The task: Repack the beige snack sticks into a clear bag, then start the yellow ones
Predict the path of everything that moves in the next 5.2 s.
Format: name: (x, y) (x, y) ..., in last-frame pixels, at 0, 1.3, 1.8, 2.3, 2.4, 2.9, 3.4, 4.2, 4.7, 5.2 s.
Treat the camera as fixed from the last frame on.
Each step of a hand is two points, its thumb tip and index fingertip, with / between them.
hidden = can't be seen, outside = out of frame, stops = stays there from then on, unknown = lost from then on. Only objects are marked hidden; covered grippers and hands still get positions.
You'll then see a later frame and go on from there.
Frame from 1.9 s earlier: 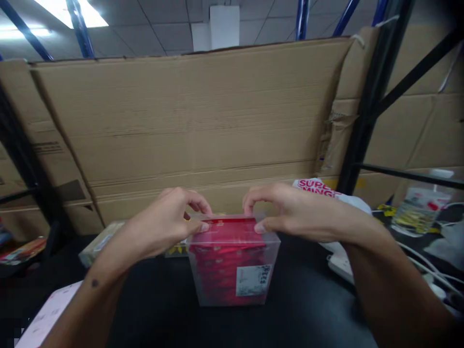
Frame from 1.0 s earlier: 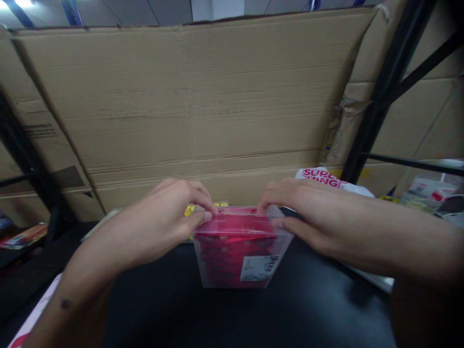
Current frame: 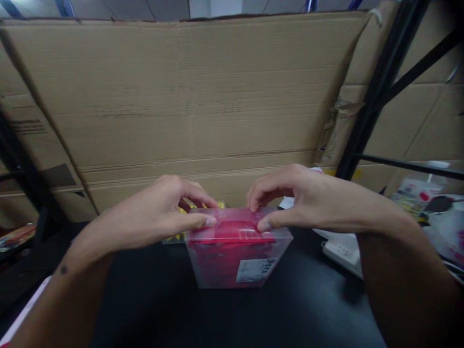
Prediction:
clear box of red packets: (236, 249) (245, 236) (282, 204) (270, 215) (265, 219) (269, 218) stops
clear plastic box for beige packets: (92, 227) (92, 227) (119, 229) (158, 220) (169, 220) (187, 232) (192, 236) (188, 237) (188, 243) (189, 244)
row of beige packets: hidden (106, 230) (120, 229) (158, 219) (168, 220) (186, 230) (191, 234) (189, 234) (189, 239) (192, 242)
left hand: (215, 220)/(224, 218) (189, 201)/(197, 194) (150, 239)/(156, 214) (182, 234)/(181, 208) (197, 243)/(197, 215) (202, 255)/(221, 240) (210, 262)/(228, 250) (206, 259)/(221, 244) (209, 263)/(224, 248) (212, 265)/(225, 238)
right hand: (257, 230)/(251, 221) (264, 220)/(266, 200) (290, 204)/(310, 193) (292, 220)/(309, 227) (290, 222)/(306, 227) (228, 241)/(226, 247) (238, 244)/(237, 248) (234, 267)/(240, 216) (250, 291)/(243, 210) (251, 299)/(235, 215)

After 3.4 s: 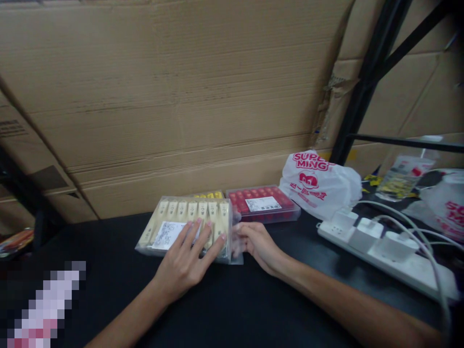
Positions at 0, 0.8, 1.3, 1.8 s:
clear plastic box for beige packets: (186, 228) (178, 230) (175, 236) (177, 238)
left hand: (207, 252)/(224, 238) (203, 249)/(216, 233) (206, 253)/(219, 236) (209, 254)/(220, 227)
right hand: (234, 232)/(233, 236) (231, 254)/(234, 205) (246, 275)/(238, 199) (246, 282)/(230, 204)

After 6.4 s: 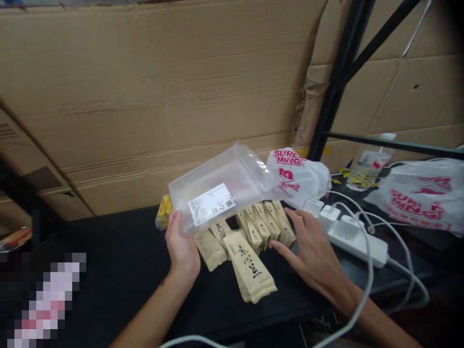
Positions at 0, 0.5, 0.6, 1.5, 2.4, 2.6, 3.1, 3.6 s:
clear plastic box for beige packets: (219, 189) (179, 195) (177, 196) (167, 195) stops
beige snack packet: (210, 249) (210, 249) (210, 249) (210, 249) (210, 249) (210, 249) (210, 249) (208, 265)
left hand: (181, 210)/(186, 203) (145, 209)/(147, 202) (144, 211)/(146, 204) (133, 213)/(136, 205) (131, 212)/(135, 205) (130, 212)/(134, 205) (128, 213)/(132, 206) (124, 212)/(130, 205)
right hand: (274, 241)/(283, 213) (244, 279)/(246, 252) (245, 276)/(245, 249) (237, 245)/(231, 228) (210, 227)/(222, 222) (212, 222)/(222, 222) (208, 233)/(211, 229) (203, 253)/(203, 240)

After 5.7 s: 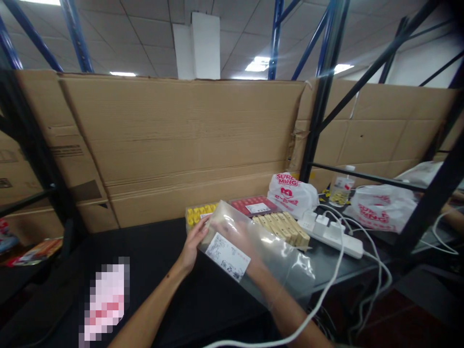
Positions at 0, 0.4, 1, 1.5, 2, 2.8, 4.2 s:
clear plastic box for beige packets: (243, 249) (228, 235) (197, 200) (200, 203) (202, 204) (208, 211) (230, 247)
beige snack packet: hidden (198, 218) (169, 217) (170, 210) (170, 211) (173, 214) (193, 232)
beige snack packet: hidden hidden (247, 237) (244, 245) (241, 247) (288, 239) hidden
left hand: (207, 228)/(211, 217) (200, 227)/(201, 215) (173, 214)/(174, 211) (177, 214)/(175, 208) (178, 214)/(176, 209) (178, 218)/(177, 213) (202, 236)/(203, 225)

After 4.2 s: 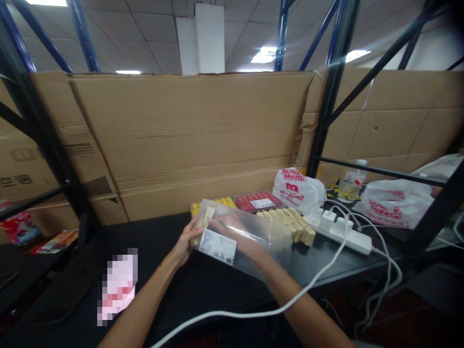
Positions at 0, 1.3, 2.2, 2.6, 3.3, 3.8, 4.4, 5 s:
clear plastic box for beige packets: (233, 240) (204, 208) (221, 222) (230, 236) (188, 202) (202, 208) (219, 222) (219, 219)
beige snack packet: hidden (176, 215) (187, 219) (199, 222) (165, 215) (173, 214) (190, 218) (187, 218)
beige snack packet: hidden (259, 199) (230, 222) (220, 226) hidden hidden hidden (197, 214)
beige snack packet: hidden hidden hidden hidden (266, 229) (254, 218) (233, 222) hidden
left hand: (206, 229)/(207, 218) (186, 218)/(184, 214) (193, 223)/(194, 221) (204, 229)/(204, 222) (175, 214)/(173, 212) (185, 216)/(180, 211) (199, 223)/(198, 219) (201, 227)/(197, 217)

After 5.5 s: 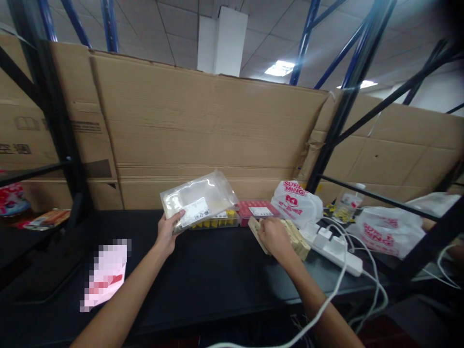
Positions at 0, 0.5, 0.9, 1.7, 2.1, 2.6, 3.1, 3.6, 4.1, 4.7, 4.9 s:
clear plastic box for beige packets: (198, 201) (219, 217) (225, 227) (203, 202) (209, 208) (215, 212) (222, 227) (224, 228) (217, 214) (210, 209) (218, 216)
beige snack packet: (171, 208) (187, 213) (196, 218) (174, 210) (180, 211) (183, 212) (192, 216) (194, 216) (185, 211) (181, 209) (188, 212)
beige snack packet: (198, 210) (198, 210) (207, 215) (183, 204) (189, 206) (194, 207) (203, 214) (204, 214) (195, 207) (190, 205) (198, 209)
beige snack packet: (258, 234) (247, 215) (222, 219) hidden hidden hidden hidden hidden hidden hidden hidden
beige snack packet: hidden hidden hidden (268, 237) (268, 204) (275, 199) (241, 228) (220, 224) (204, 206) (199, 203) (206, 208)
beige snack packet: hidden hidden hidden hidden hidden hidden hidden hidden hidden (270, 216) (262, 204)
left hand: (185, 212)/(179, 208) (200, 222)/(197, 214) (207, 230)/(203, 219) (187, 215)/(185, 211) (193, 219)/(190, 213) (197, 222)/(195, 216) (204, 230)/(200, 220) (205, 231)/(202, 220) (199, 223)/(196, 215) (196, 219)/(192, 213) (202, 224)/(197, 216)
right hand: (261, 227)/(264, 230) (257, 213)/(254, 212) (230, 231)/(226, 231) (261, 228)/(260, 223) (271, 200)/(278, 198) (284, 196)/(293, 196) (264, 207)/(249, 212) (241, 232)/(238, 232) (252, 203)/(246, 201) (272, 215)/(274, 218) (266, 207)/(268, 204)

